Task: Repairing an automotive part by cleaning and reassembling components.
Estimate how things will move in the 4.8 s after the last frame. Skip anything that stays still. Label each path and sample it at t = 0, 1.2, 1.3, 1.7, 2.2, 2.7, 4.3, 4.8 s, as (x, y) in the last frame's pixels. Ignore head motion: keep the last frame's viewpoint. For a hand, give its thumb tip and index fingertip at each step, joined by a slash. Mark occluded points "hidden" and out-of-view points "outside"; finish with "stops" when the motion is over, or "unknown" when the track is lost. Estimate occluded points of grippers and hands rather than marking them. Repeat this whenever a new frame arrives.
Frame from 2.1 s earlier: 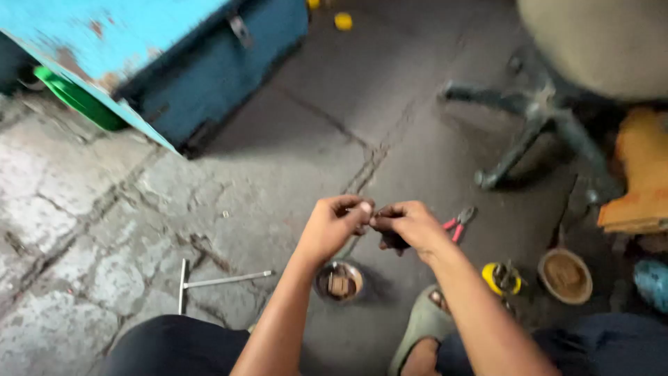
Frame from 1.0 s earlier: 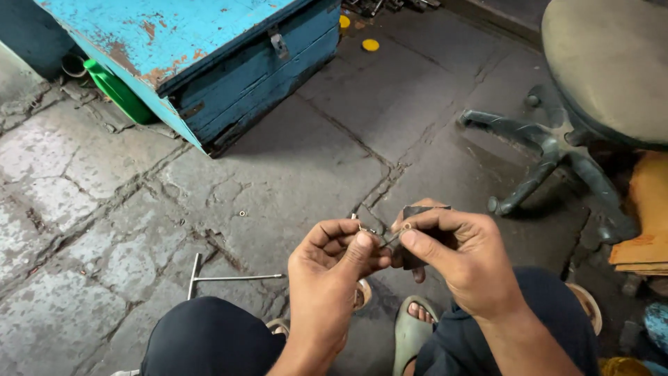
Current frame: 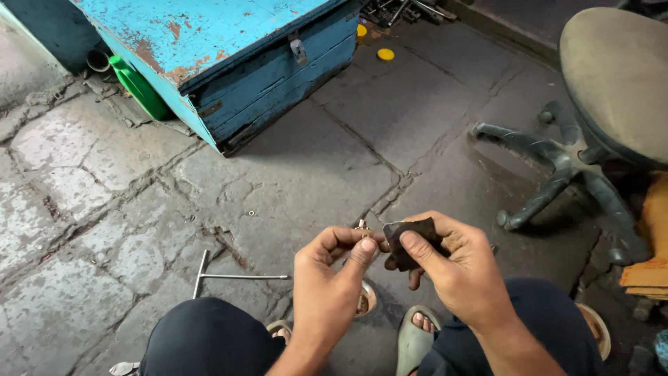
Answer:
dark folded sandpaper: (409, 240) (383, 251) (387, 257) (404, 244) (407, 242) (403, 246) hidden hidden
small wired part with ring terminals: (362, 238) (351, 247) (363, 242) (376, 247) (372, 253) (367, 254) hidden hidden
left hand: (372, 241)/(374, 237) (370, 243)/(371, 236) (369, 241)/(372, 233) (380, 249)/(385, 240) (383, 253)/(388, 256) (382, 251)/(388, 257) unknown
right hand: (405, 238)/(394, 236) (390, 254)/(399, 206) (393, 256)/(387, 234) (405, 240)/(398, 225) (391, 241)/(388, 234) (391, 241)/(388, 236) unknown

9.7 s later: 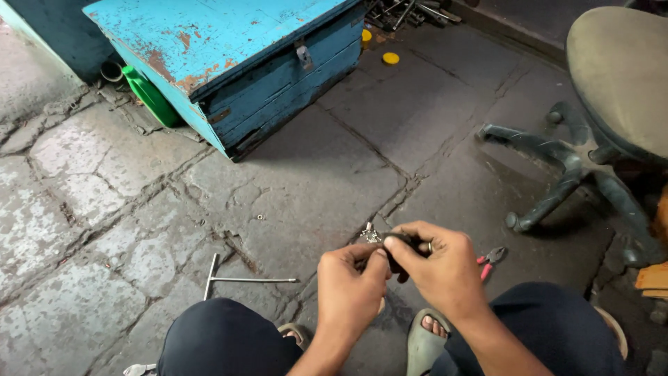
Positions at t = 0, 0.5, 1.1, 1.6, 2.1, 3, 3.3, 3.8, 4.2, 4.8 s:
dark folded sandpaper: (400, 247) (406, 249) (405, 240) (402, 243) (412, 215) (413, 249) (406, 247) (399, 243) (406, 252) (390, 248)
small wired part with ring terminals: (374, 257) (374, 257) (371, 237) (367, 252) (371, 259) (362, 255) (367, 252) (360, 248) (358, 255) (359, 248)
left hand: (379, 250)/(389, 248) (381, 250)/(389, 251) (366, 239)/(373, 237) (375, 245)/(372, 245) (378, 246)/(374, 249) (370, 243)/(370, 248) (371, 241)/(369, 248) (368, 243)/(366, 247) (364, 244)/(359, 247) (364, 244)/(360, 246)
right hand: (389, 242)/(388, 235) (392, 244)/(392, 239) (402, 238)/(400, 234) (391, 235)/(396, 247) (396, 212)/(417, 233) (394, 226)/(418, 249) (395, 230)/(412, 248) (387, 240)/(401, 250) (393, 247)/(396, 246) (382, 242)/(386, 242)

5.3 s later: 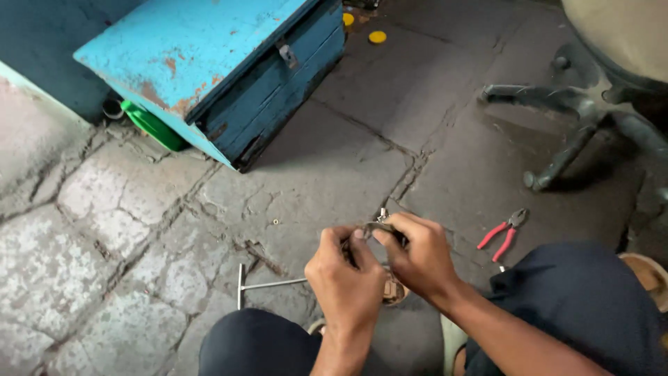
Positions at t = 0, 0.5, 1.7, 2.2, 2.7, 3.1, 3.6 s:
dark folded sandpaper: (387, 232) (395, 234) (391, 232) (403, 213) (390, 233) (410, 208) (401, 222)
right hand: (378, 229)/(384, 228) (386, 227)/(390, 226) (380, 231)/(387, 233) (389, 216)/(393, 220) (384, 219)/(391, 220) (395, 211)/(399, 216) (390, 223)/(397, 231)

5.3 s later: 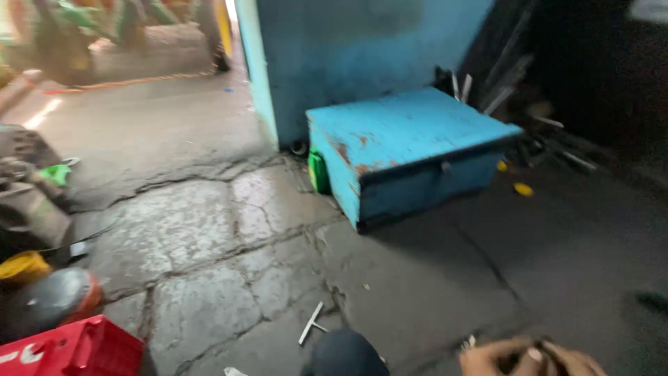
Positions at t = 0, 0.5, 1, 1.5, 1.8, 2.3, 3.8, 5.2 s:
dark folded sandpaper: hidden (529, 340) (505, 338) (507, 340) (504, 349) (504, 351) (501, 341) (513, 349)
small wired part with ring terminals: hidden (510, 333) (497, 350) (518, 338) (513, 341) (505, 348) hidden (518, 355)
left hand: (537, 359)/(535, 353) (501, 335)/(511, 336) (476, 333)/(488, 351) (487, 334)/(494, 333) (493, 344)/(501, 345) (488, 344)/(498, 357) (489, 341)/(496, 351) (504, 349)/(509, 344)
right hand: (555, 374)/(553, 359) (510, 368)/(517, 349) (505, 373)/(499, 358) (523, 354)/(522, 338) (522, 359)/(516, 339) (516, 369)/(511, 345) (522, 362)/(520, 337) (523, 363)/(529, 354)

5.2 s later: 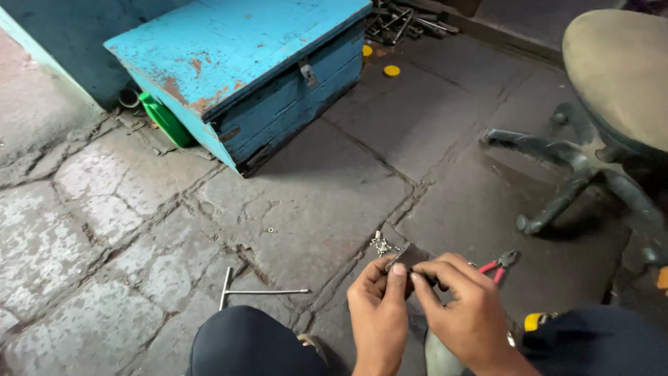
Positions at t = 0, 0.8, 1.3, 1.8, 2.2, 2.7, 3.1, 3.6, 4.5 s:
dark folded sandpaper: (408, 262) (417, 266) (416, 265) (422, 263) (419, 262) (418, 262) (414, 260) stops
small wired part with ring terminals: (412, 272) (428, 251) (426, 256) (421, 267) (432, 249) (424, 261) (426, 258) (424, 256) (421, 255)
left hand: (401, 267)/(405, 258) (415, 276)/(418, 257) (413, 272)/(416, 253) (414, 273)/(416, 254) (413, 272)/(416, 253) (412, 269)/(414, 251) (411, 269)/(413, 248) (405, 264)/(407, 245) (408, 264)/(412, 246)
right hand: (418, 277)/(420, 266) (432, 267)/(436, 259) (429, 266)/(435, 258) (430, 266)/(436, 260) (433, 263)/(438, 256) (433, 263)/(438, 257) (431, 264)/(436, 259) stops

